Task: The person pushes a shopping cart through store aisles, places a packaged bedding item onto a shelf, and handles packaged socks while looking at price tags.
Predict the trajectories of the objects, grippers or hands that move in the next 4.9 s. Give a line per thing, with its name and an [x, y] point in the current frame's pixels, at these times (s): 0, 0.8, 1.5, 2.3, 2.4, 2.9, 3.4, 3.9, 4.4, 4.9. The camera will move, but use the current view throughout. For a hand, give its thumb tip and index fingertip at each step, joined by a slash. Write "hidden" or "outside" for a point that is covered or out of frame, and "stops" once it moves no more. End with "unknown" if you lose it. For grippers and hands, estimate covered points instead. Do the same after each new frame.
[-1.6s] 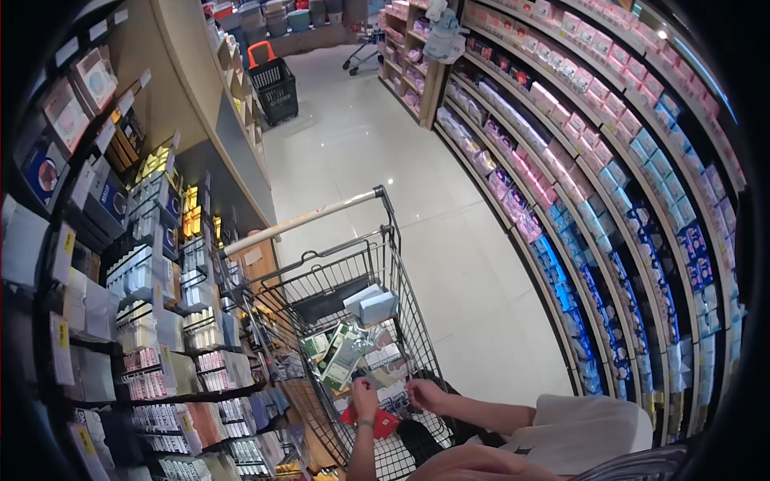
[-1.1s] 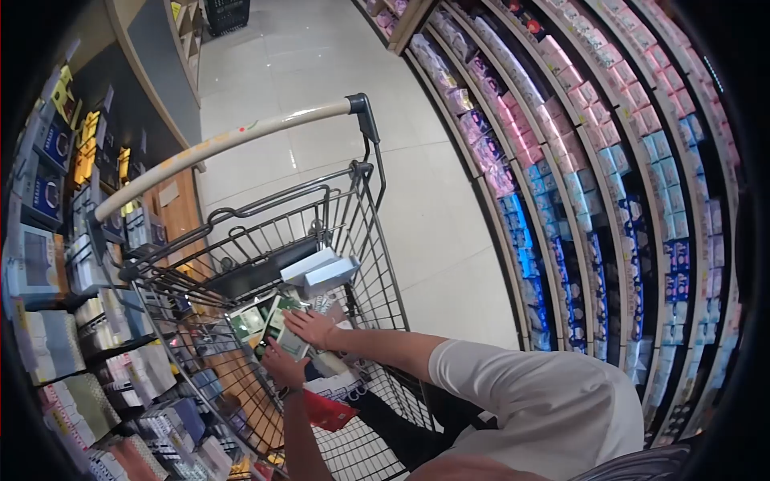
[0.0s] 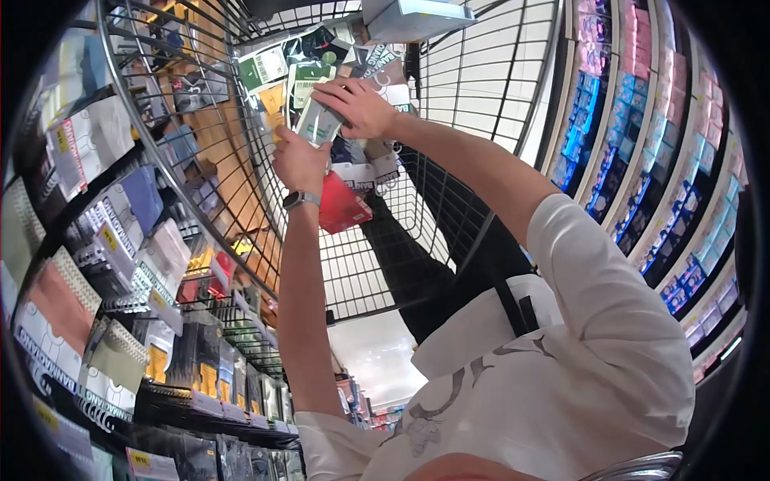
grey socks pack with green and white label: [319, 120] [385, 307] [501, 414] [548, 424] [592, 421] [673, 299] [711, 338] [696, 373] [643, 364] [573, 445]
black socks pack with green and white label: hidden hidden [420, 420] [450, 461] [471, 462] [572, 391] [655, 396] hidden [648, 369] [542, 444]
left hand: [329, 144]/[284, 130] [394, 336]/[375, 313] [376, 455]/[373, 451] outside/[401, 473] [448, 480]/[423, 473] [565, 396]/[558, 394] [641, 378]/[636, 394] [685, 405]/[696, 373] [629, 387]/[620, 353] [546, 459]/[530, 424]
right hand: [344, 125]/[316, 93] [397, 302]/[392, 272] [531, 367]/[521, 371] [576, 387]/[568, 367] [625, 376]/[621, 358] [661, 274]/[652, 271] [692, 328]/[681, 318] [679, 352]/[676, 326] [651, 301]/[648, 297] [619, 379]/[628, 364]

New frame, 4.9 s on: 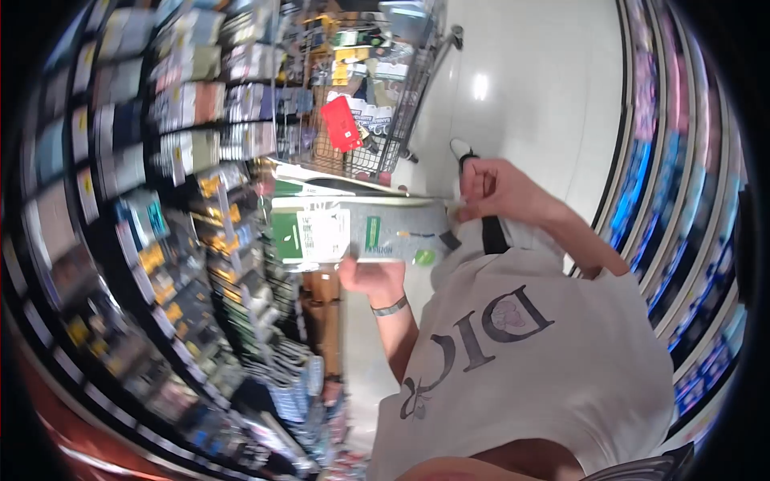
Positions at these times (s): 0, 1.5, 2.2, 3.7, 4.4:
grey socks pack with green and white label: [361, 231] [334, 408] [297, 380] [298, 456] [313, 465]
black socks pack with green and white label: [331, 184] hidden hidden hidden [324, 474]
left hand: [339, 257]/[348, 204] [341, 412]/[329, 384] [304, 384]/[300, 364] [307, 464]/[285, 455] [326, 473]/[308, 469]
right hand: [459, 217]/[471, 201] [308, 406]/[303, 411] [271, 376]/[269, 376] [287, 471]/[286, 468] [302, 471]/[300, 468]

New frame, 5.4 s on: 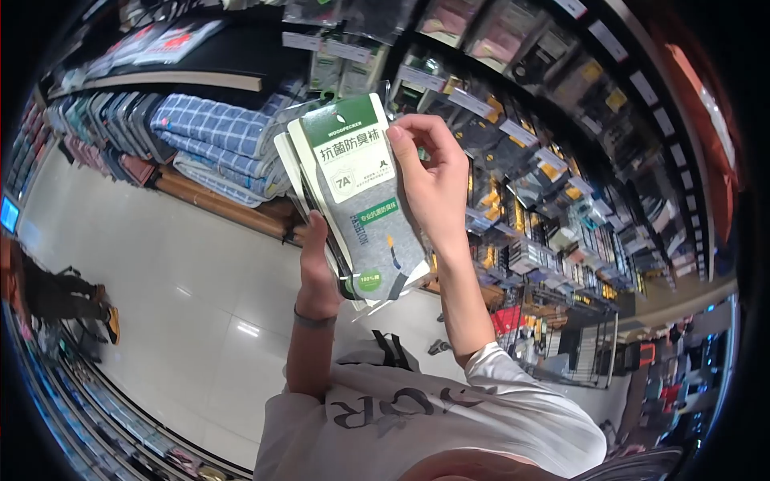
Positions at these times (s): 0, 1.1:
grey socks pack with green and white label: [365, 198] [411, 294]
left hand: [314, 211]/[352, 182] [410, 286]/[407, 276]
right hand: [394, 132]/[395, 129] [445, 277]/[441, 266]

